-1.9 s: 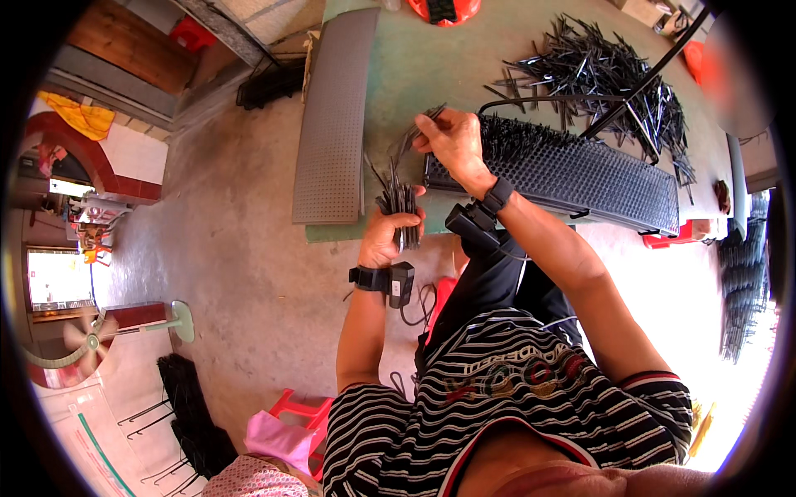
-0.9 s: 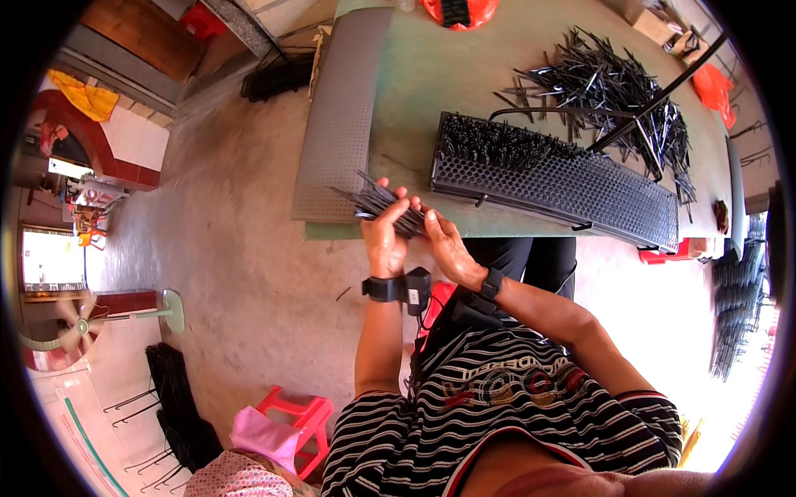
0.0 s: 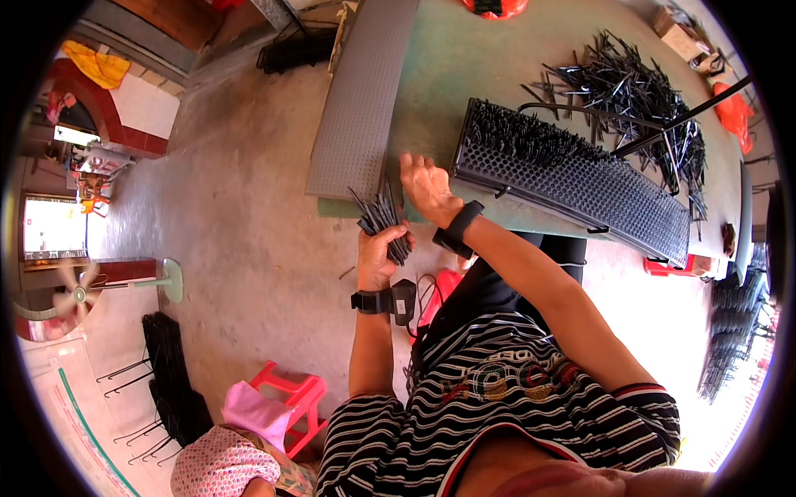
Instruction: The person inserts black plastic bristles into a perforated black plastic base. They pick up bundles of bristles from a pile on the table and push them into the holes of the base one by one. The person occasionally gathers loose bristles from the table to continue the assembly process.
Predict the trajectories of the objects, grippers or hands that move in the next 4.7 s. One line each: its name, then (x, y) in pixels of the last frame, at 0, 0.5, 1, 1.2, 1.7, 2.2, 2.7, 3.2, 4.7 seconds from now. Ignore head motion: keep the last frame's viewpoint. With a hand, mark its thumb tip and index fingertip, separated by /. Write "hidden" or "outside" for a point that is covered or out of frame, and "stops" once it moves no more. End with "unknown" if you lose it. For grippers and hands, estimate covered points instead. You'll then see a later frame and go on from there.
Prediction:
bundle of black plastic bristles: (384, 221) (385, 229) (380, 239) (418, 225) (467, 233) (479, 241) (466, 225) (478, 207) (435, 205)
black plastic bristle: (412, 160) (414, 189) (407, 189) (434, 200) hidden hidden hidden hidden hidden
left hand: (402, 226)/(399, 210) (403, 235)/(400, 222) (397, 234)/(395, 228) (432, 227)/(432, 216) (486, 246)/(487, 228) (499, 250)/(498, 240) (483, 224)/(484, 217) (498, 211)/(490, 194) (456, 208)/(449, 194)
right hand: (413, 178)/(411, 168) (420, 207)/(413, 198) (416, 199)/(420, 200) (438, 202)/(439, 208) (512, 178)/(493, 185) (476, 183)/(475, 180) (519, 188)/(516, 177) (526, 206)/(505, 188) (495, 131)/(503, 119)

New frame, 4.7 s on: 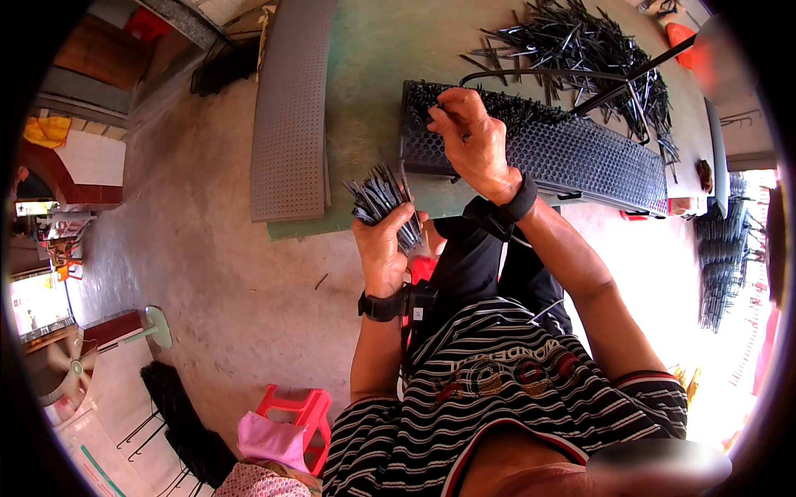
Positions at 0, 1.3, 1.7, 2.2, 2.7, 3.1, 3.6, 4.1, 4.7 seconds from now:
bundle of black plastic bristles: (387, 206) (394, 205) (417, 206) (416, 207) (409, 208) (426, 204) (411, 201) stops
black plastic bristle: hidden hidden (434, 170) (457, 118) hidden hidden hidden hidden hidden
black plastic bristle: hidden hidden hidden hidden hidden (448, 174) (436, 146) (443, 179) (459, 183)
left hand: (409, 205)/(399, 191) (418, 205)/(410, 194) (446, 212)/(439, 197) (443, 213)/(436, 201) (438, 214)/(430, 196) (452, 214)/(445, 200) (437, 206)/(431, 193) (438, 188)/(431, 174) (426, 177)/(414, 169)
right hand: (436, 115)/(442, 100) (428, 122)/(430, 115) (435, 140)/(431, 144) (470, 101)/(473, 94) (439, 125)/(436, 118) (448, 137)/(449, 142) (470, 106)/(470, 96) (461, 173)/(465, 162) (489, 174)/(491, 168)

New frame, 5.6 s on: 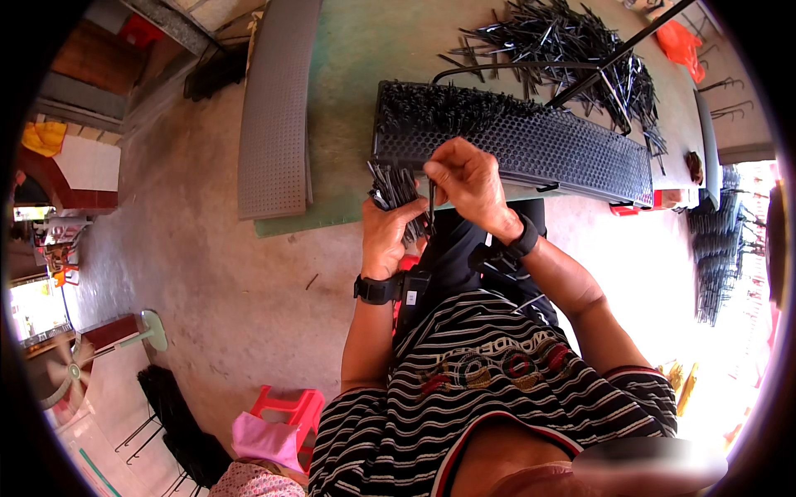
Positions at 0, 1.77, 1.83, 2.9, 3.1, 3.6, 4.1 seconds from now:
bundle of black plastic bristles: (399, 195) (377, 195) (380, 195) (387, 196) stops
black plastic bristle: hidden hidden hidden (441, 177) (442, 123) (436, 114) hidden
left hand: (424, 198)/(411, 184) (394, 188)/(389, 175) (397, 185)/(391, 173) (414, 192)/(401, 178) (409, 191)/(397, 179) stops
right hand: (431, 164)/(434, 165) (437, 220)/(409, 206) (438, 225)/(411, 214) (444, 149)/(444, 135) (448, 119)/(452, 104) (437, 116)/(440, 102) (443, 212)/(423, 199)

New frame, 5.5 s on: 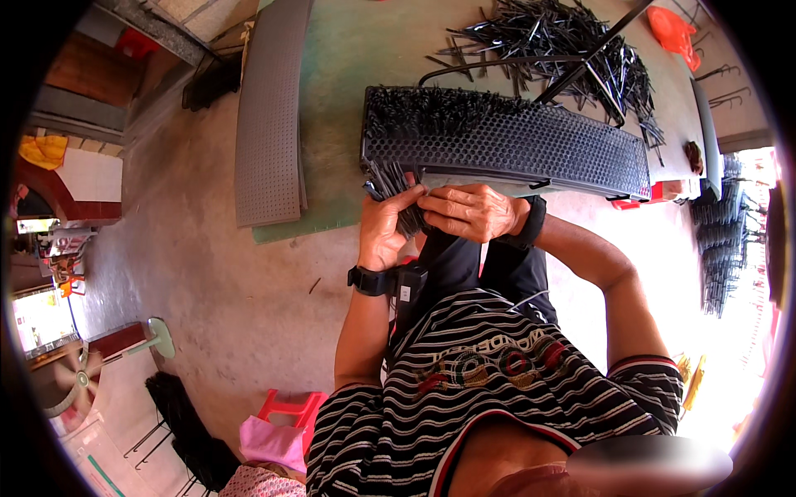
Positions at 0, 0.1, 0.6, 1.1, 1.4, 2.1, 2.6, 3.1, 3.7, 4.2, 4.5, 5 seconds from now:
bundle of black plastic bristles: (396, 194) (395, 194) (412, 206) (390, 202) (387, 201) (400, 195) (403, 196) (415, 194) (408, 196) (413, 193) (424, 194) (411, 195)
black plastic bristle: hidden hidden (452, 154) (437, 123) (425, 119) hidden hidden hidden hidden hidden hidden hidden
left hand: (416, 187)/(407, 176) (415, 186)/(407, 176) (434, 211)/(430, 198) (414, 201)/(403, 189) (411, 199)/(399, 184) (422, 193)/(413, 175) (422, 197)/(419, 177) (432, 191)/(429, 180) (426, 192)/(424, 186) (438, 194)/(432, 184) (451, 193)/(445, 182) (432, 188)/(429, 184)
right hand: (450, 224)/(431, 211) (452, 220)/(434, 207) (469, 115)/(459, 117) (440, 114)/(444, 100) (431, 122)/(431, 112) (450, 116)/(457, 108) (433, 135)/(437, 128) (440, 144)/(445, 154) (455, 116)/(462, 108) (440, 157)/(446, 156) (447, 170)/(447, 165) (467, 150)/(467, 132)

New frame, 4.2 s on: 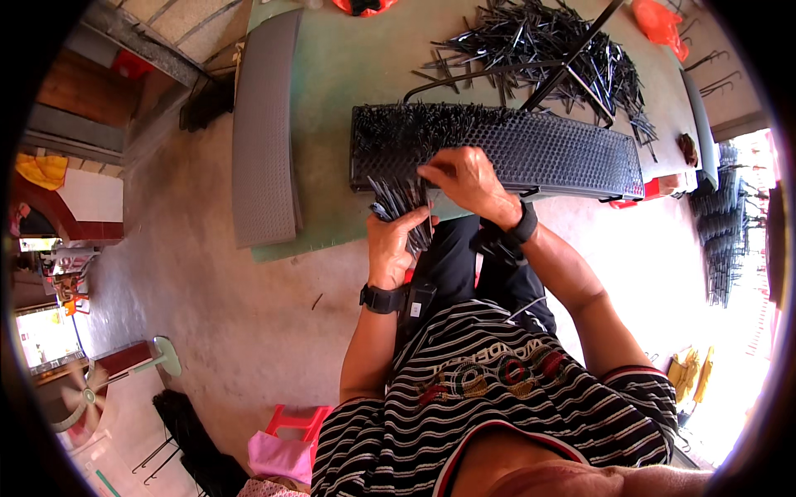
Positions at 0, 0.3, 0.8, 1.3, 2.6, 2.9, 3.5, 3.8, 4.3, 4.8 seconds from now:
bundle of black plastic bristles: (403, 209) (414, 209) (402, 210) (401, 212) (413, 209) (409, 208) (413, 207) (411, 209) (417, 210) (435, 208)
black plastic bristle: hidden (439, 202) (440, 189) (433, 140) hidden hidden hidden hidden hidden hidden
left hand: (427, 209)/(422, 199) (440, 207)/(433, 196) (422, 203)/(418, 199) (422, 206)/(417, 202) (433, 205)/(427, 201) (429, 205)/(422, 199) (433, 204)/(428, 194) (431, 205)/(425, 196) (442, 205)/(434, 195) (458, 207)/(452, 194)
right hand: (427, 172)/(433, 170) (436, 185)/(435, 180) (453, 163)/(453, 145) (442, 145)/(440, 135) (476, 135)/(483, 119) (461, 137)/(460, 127) (471, 136)/(477, 124) (463, 138)/(467, 129) (442, 170)/(447, 161) (508, 119)/(509, 113)

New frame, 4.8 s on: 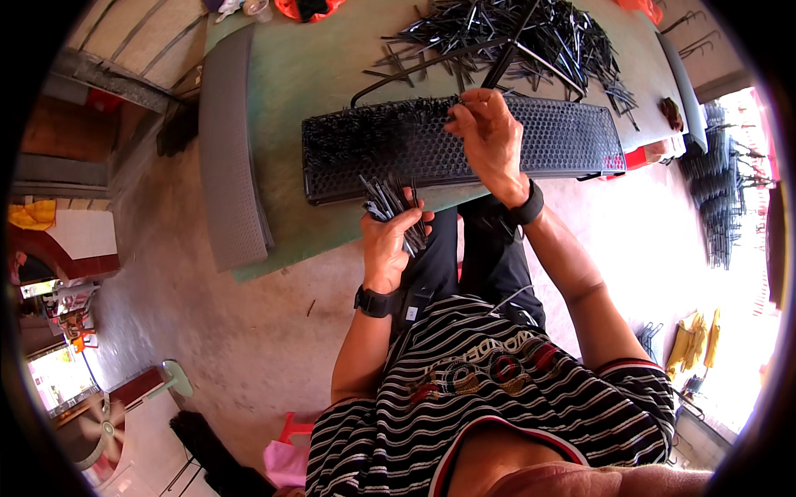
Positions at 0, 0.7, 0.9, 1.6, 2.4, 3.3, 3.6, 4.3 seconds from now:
black plastic bristle: hidden hidden (433, 187) (440, 108) hidden hidden hidden hidden
right hand: (458, 109)/(460, 102) (437, 116)/(442, 112) (433, 154)/(434, 153) (449, 109)/(451, 105) (447, 106)/(454, 99) (451, 104)/(461, 98) (431, 112)/(438, 107) (440, 131)/(437, 131)

